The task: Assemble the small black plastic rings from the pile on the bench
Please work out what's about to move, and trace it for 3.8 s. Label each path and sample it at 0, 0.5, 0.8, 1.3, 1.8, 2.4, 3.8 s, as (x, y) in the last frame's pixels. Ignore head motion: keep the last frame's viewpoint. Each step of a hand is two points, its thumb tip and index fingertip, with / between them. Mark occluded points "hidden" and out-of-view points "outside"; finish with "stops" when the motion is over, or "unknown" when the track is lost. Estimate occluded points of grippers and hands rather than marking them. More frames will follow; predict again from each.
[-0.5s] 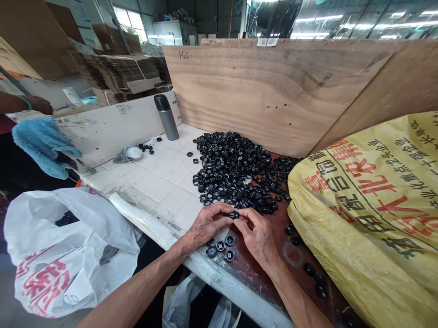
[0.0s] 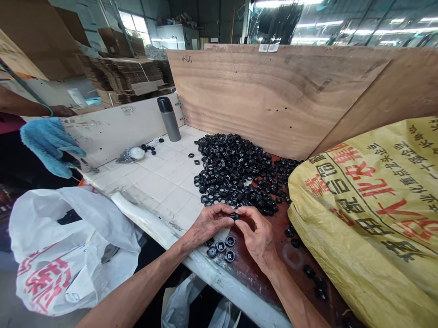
black plastic ring assembly: (234, 216) (235, 213) (235, 215) (234, 215) (233, 217) (233, 215) (206, 244)
right hand: (241, 218)/(237, 213) (241, 217)/(238, 207) (241, 218)/(237, 218) (239, 219)/(236, 215) (239, 217)/(236, 221) (237, 217)/(236, 221) (261, 221)/(258, 217)

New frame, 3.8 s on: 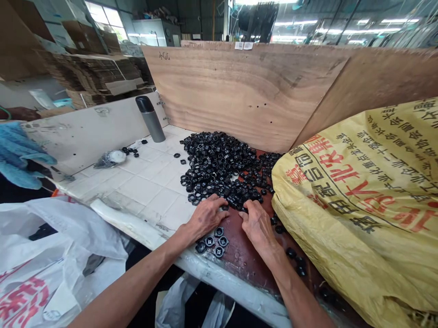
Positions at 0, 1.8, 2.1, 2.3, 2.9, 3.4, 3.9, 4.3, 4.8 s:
left hand: (228, 212)/(228, 207) (221, 212)/(218, 204) (222, 212)/(221, 200) (225, 214)/(222, 204) (221, 212)/(219, 202) (223, 216)/(222, 207) stops
right hand: (247, 213)/(244, 209) (226, 209)/(227, 206) unknown

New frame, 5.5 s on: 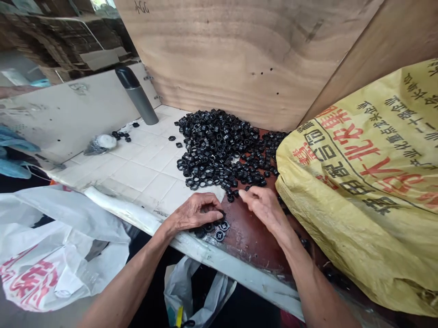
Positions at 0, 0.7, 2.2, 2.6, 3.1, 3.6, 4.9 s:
black plastic ring assembly: (220, 217) hidden (212, 230) stops
black plastic ring assembly: hidden (208, 192) (222, 194) (219, 190) (219, 191) (221, 189) (216, 191)
left hand: (223, 212)/(222, 212) (215, 197)/(213, 194) (217, 197)/(221, 196) (218, 195)/(221, 186) stops
right hand: (238, 196)/(244, 205) (227, 212)/(225, 209) (228, 197)/(226, 190) (224, 195)/(224, 188) (227, 195)/(224, 192) (226, 194)/(226, 187) (226, 196)/(226, 205)

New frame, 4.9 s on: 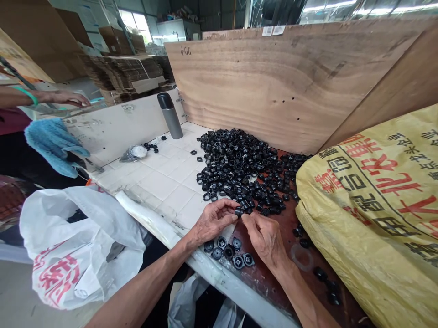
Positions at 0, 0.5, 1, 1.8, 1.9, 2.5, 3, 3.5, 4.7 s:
black plastic ring assembly: (239, 211) (240, 213) (240, 214) (238, 246) stops
black plastic ring assembly: hidden hidden hidden hidden hidden (229, 211) (238, 212) stops
left hand: (240, 216)/(240, 208) (239, 218)/(240, 208) (240, 219)/(240, 209) (238, 232)/(234, 238) (235, 220)/(224, 230) (230, 215)/(232, 208) (235, 217)/(237, 206) (237, 219)/(239, 210) (239, 219)/(240, 211)
right hand: (245, 217)/(244, 226) (244, 216)/(244, 219) (243, 215)/(243, 219) (261, 217)/(264, 224) (261, 221)/(261, 218) (248, 218)/(245, 216) (244, 217)/(240, 209) stops

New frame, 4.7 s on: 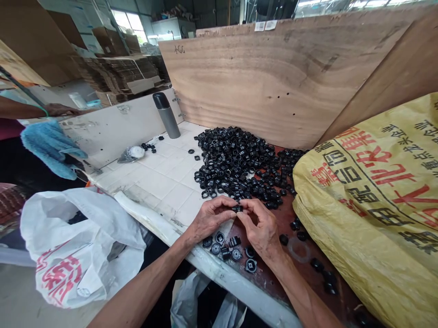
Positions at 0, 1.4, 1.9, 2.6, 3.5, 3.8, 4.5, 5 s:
black plastic ring assembly: (237, 209) (234, 208) (237, 206) (237, 207) (236, 207) (237, 210) (229, 236) (230, 237)
left hand: (236, 214)/(237, 207) (234, 210)/(238, 206) (236, 211)/(238, 206) (234, 211)/(237, 205) (235, 215)/(235, 207) (237, 215)/(237, 209) (243, 228)/(235, 235) (241, 213)/(246, 202)
right hand: (242, 211)/(240, 205) (243, 211)/(235, 210) (242, 209)/(240, 213) (240, 213)/(240, 212) (240, 213)/(240, 215) (240, 210)/(240, 214) (263, 211)/(266, 212) (255, 216)/(252, 212)

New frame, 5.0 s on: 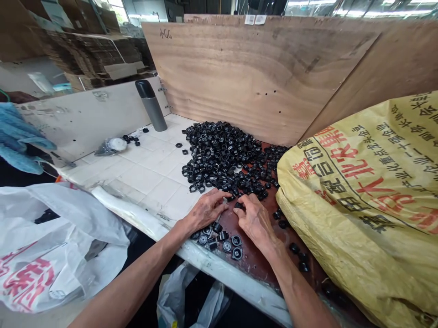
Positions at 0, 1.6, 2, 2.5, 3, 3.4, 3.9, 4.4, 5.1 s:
black plastic insert disc: (239, 206) (235, 201) (236, 195) (235, 197) (228, 199) stops
left hand: (228, 205)/(233, 195) (229, 210)/(229, 201) (221, 199)/(223, 192) (224, 202)/(224, 195) (225, 205)/(225, 196) (226, 206)/(226, 197) stops
right hand: (241, 208)/(238, 204) (229, 201)/(232, 195) (233, 198)/(232, 189) (232, 202)/(236, 196) (232, 202)/(228, 196) (231, 203)/(227, 198) (231, 202)/(227, 197) (229, 204)/(230, 214) (230, 202)/(229, 203)

